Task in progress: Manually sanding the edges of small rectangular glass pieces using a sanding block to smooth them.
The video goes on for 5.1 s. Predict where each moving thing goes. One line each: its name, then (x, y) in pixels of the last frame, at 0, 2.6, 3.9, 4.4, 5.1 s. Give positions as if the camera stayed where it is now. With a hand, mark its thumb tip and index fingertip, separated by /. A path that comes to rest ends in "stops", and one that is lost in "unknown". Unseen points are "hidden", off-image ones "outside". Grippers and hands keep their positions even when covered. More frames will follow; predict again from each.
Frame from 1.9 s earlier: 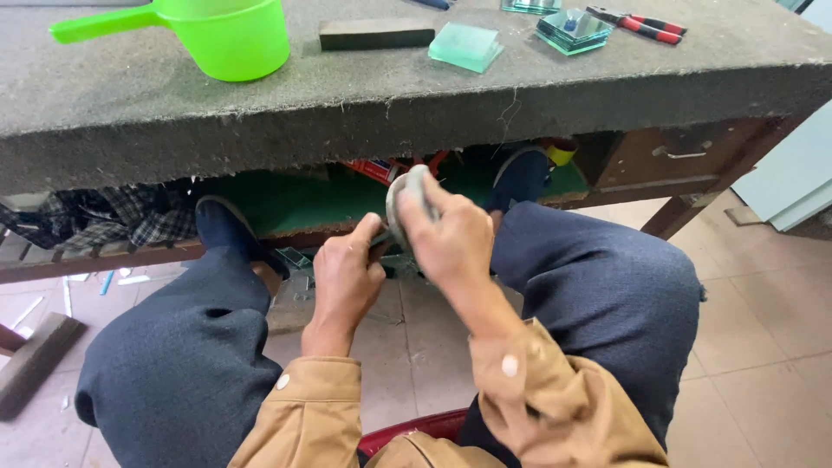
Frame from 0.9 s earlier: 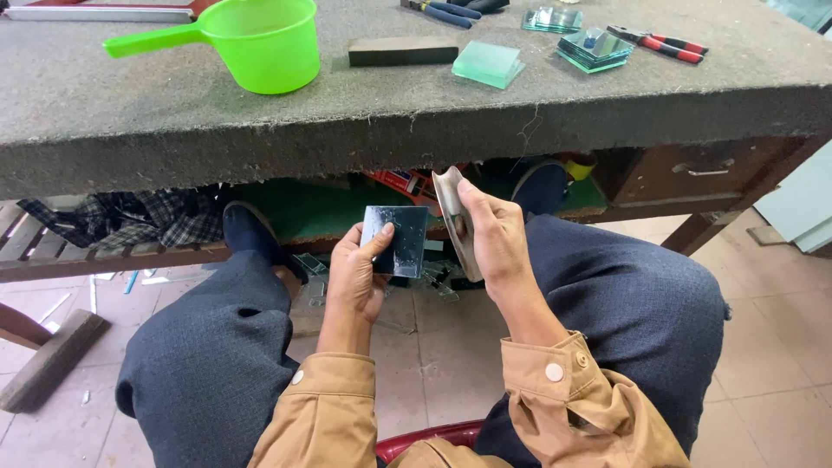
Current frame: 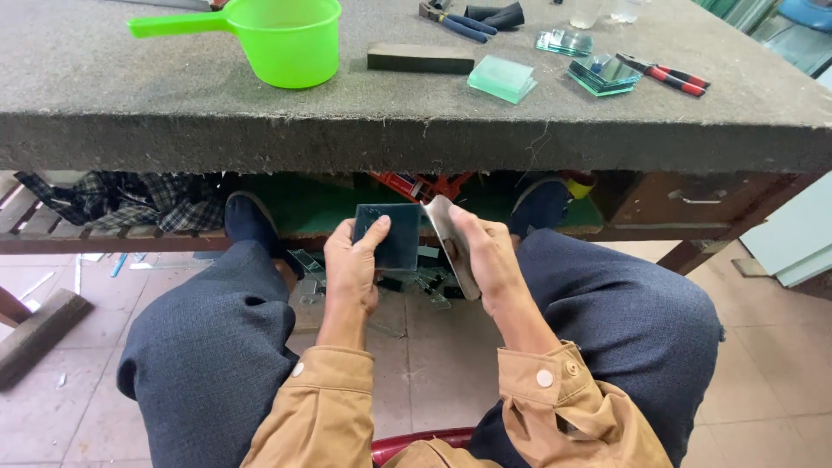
small dark square glass piece: (389, 237) (385, 216) (378, 219) (382, 209) (384, 194)
round grooved sanding stone: (451, 247) (389, 262) hidden hidden (390, 238)
left hand: (391, 214)/(381, 220) (373, 217)/(374, 203) (370, 202)/(374, 194) (378, 205)/(385, 199) (362, 208)/(368, 197)
right hand: (450, 210)/(451, 247) (388, 285)/(403, 244) unknown

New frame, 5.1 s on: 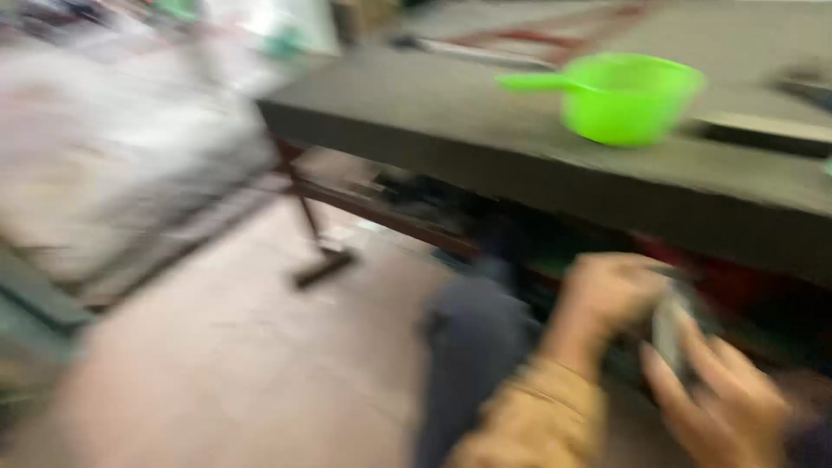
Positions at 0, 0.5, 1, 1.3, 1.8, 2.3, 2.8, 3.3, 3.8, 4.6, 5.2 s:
small dark square glass piece: (679, 283) (638, 317) (671, 312) (706, 304) (708, 329) (709, 322) (643, 333) (714, 331) (704, 349) (723, 336) (710, 335)
round grooved sanding stone: (671, 333) (694, 354) (802, 354) (700, 338) (690, 342) (713, 331) (739, 323) outside (788, 361) outside (808, 372)
left hand: (647, 288)/(654, 278) (645, 296)/(651, 284) (664, 308)/(667, 310) (674, 316)/(668, 325) (684, 344)/(666, 340) (676, 355)/(655, 344) (660, 354)/(647, 339) (711, 325)/(703, 317) (729, 336)/(714, 326) (745, 334)/(740, 325) (721, 347)/(733, 337)
right hand: (654, 331)/(675, 300) (672, 363)/(706, 330) outside (685, 361)/(732, 312) (701, 358)/(742, 316) (712, 355)/(766, 321) (725, 346)/(769, 314) outside (809, 336)/(820, 312) outside (828, 339)/(830, 319)

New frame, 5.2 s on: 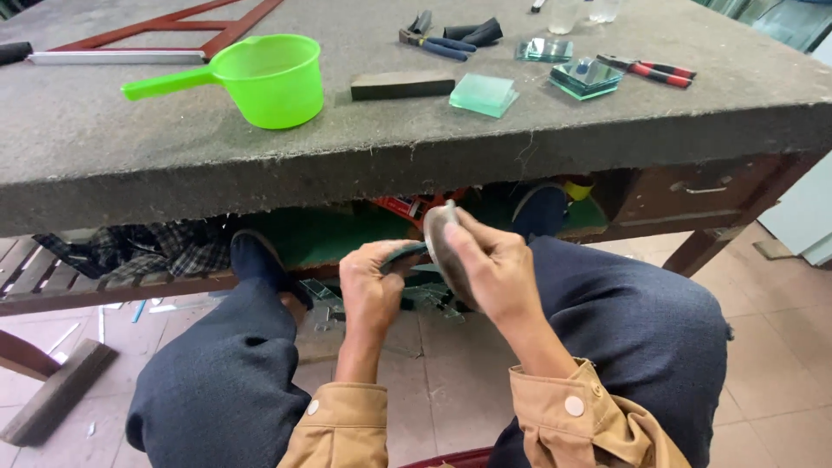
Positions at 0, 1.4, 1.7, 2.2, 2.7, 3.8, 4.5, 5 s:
small dark square glass piece: (404, 254) (381, 255) (392, 258) (403, 267) (349, 248) (383, 243) stops
round grooved sanding stone: (449, 254) (463, 244) (451, 252) (451, 242) (398, 257) (467, 241) (416, 248) (431, 243)
left hand: (415, 258)/(416, 248) (384, 241)/(373, 238) (395, 245)/(386, 246) (403, 250)/(394, 250) (337, 232)/(348, 246) (367, 232)/(377, 243) (376, 228)/(371, 220) (380, 235)/(370, 227)
right hand: (444, 226)/(448, 208) (454, 203)/(447, 232) (448, 224)/(444, 223) (448, 209)/(450, 204) (397, 253)/(412, 218) (484, 212)/(487, 197) (408, 254)/(435, 214) (416, 257)/(447, 217)

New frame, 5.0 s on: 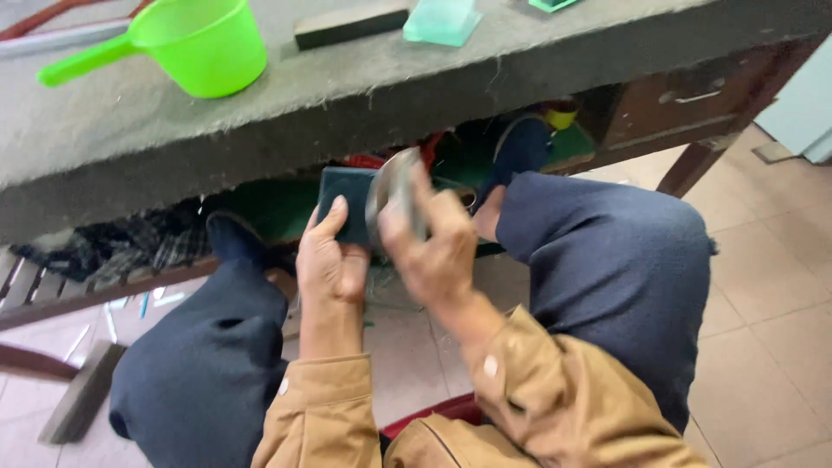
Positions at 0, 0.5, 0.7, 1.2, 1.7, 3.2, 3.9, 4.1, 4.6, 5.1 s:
small dark square glass piece: (348, 204) (367, 199) (374, 208) (360, 254) (356, 251) (346, 206) (367, 202) (358, 211) (357, 219) (345, 214)
round grooved sanding stone: (394, 199) (446, 181) (428, 182) (373, 184) (373, 186) (400, 193) (450, 185) (432, 185) (385, 201) (387, 225)
left hand: (345, 199)/(334, 191) (357, 205)/(352, 203) (366, 206)/(367, 196) (372, 213)/(378, 228) (365, 211)/(365, 245) (334, 193)/(329, 207) (352, 194)/(342, 205) (349, 203)/(352, 207) (344, 192)/(344, 203) (326, 191)/(319, 204)
right hand: (380, 217)/(407, 169) (461, 141)/(436, 147) (437, 154)/(430, 136) (376, 223)/(384, 157) (377, 217)/(389, 160) (385, 211)/(404, 168) (464, 155)/(456, 156) (444, 164)/(449, 134) (390, 195)/(401, 155) (385, 202)/(390, 166)

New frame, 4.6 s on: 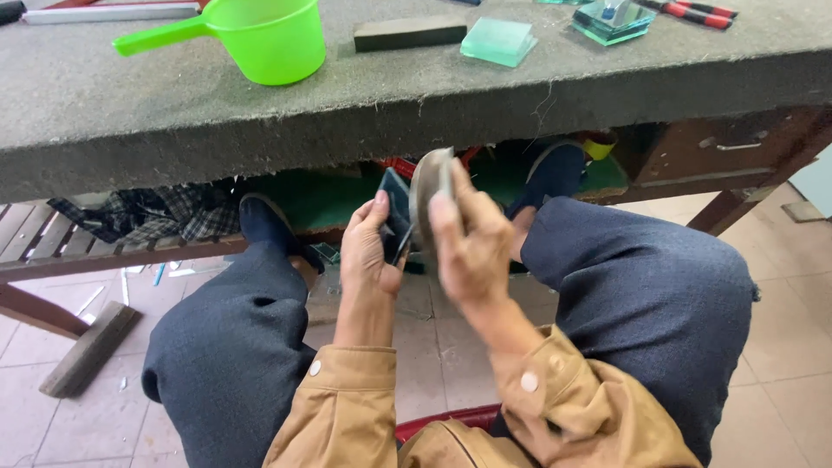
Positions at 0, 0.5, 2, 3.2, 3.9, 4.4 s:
small dark square glass piece: (394, 216) (383, 210) (405, 202) (408, 197) (439, 210) (436, 213)
round grooved sanding stone: (432, 202) (433, 225) (452, 203) (499, 195) (476, 191) (471, 195)
left hand: (386, 188)/(383, 199) (370, 185)/(360, 196) (430, 204)/(425, 191) (416, 188)/(408, 181) (433, 218)/(443, 202) (436, 221)/(438, 206)
right hand: (439, 197)/(452, 159) (436, 202)/(442, 168) (449, 179)/(467, 153) (507, 149)/(489, 184) (468, 177)/(485, 148) (472, 172)/(492, 153)

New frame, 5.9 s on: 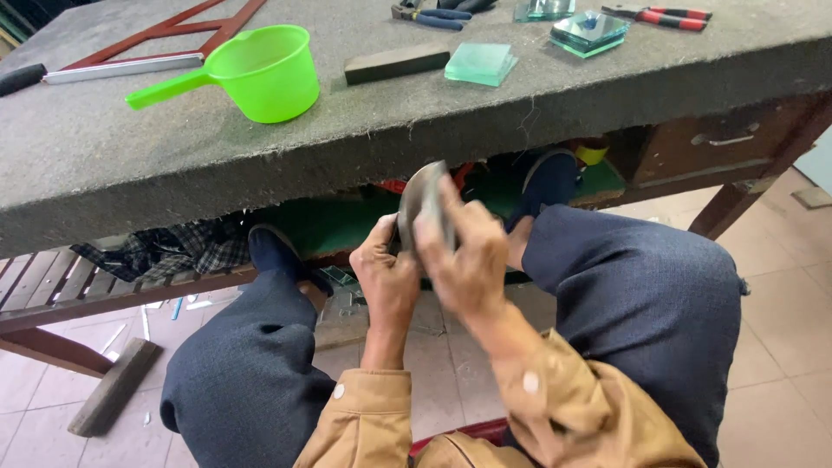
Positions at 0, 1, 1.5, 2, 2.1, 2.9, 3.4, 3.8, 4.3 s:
small dark square glass piece: (397, 237) (399, 233) (394, 237) (361, 213) (350, 217) (342, 221) (364, 229) (414, 275) (396, 272)
round grooved sanding stone: (424, 212) (426, 233) (420, 240) (456, 226) (472, 226) (474, 233) (441, 235) (425, 232) (406, 236)
left hand: (414, 228)/(419, 220) (403, 231)/(411, 231) (403, 231)/(414, 233) (343, 212)/(346, 209) (334, 216)/(331, 212) (344, 214)/(358, 202) (335, 204)/(397, 190) (402, 220)/(426, 240) (398, 216)/(414, 249)
right hand: (427, 212)/(445, 177) (424, 224)/(426, 195) (426, 224)/(429, 204) (449, 198)/(459, 177) (462, 190)/(464, 173) (480, 191)/(467, 226) (443, 212)/(437, 189) (422, 235)/(431, 194) (413, 228)/(418, 201)

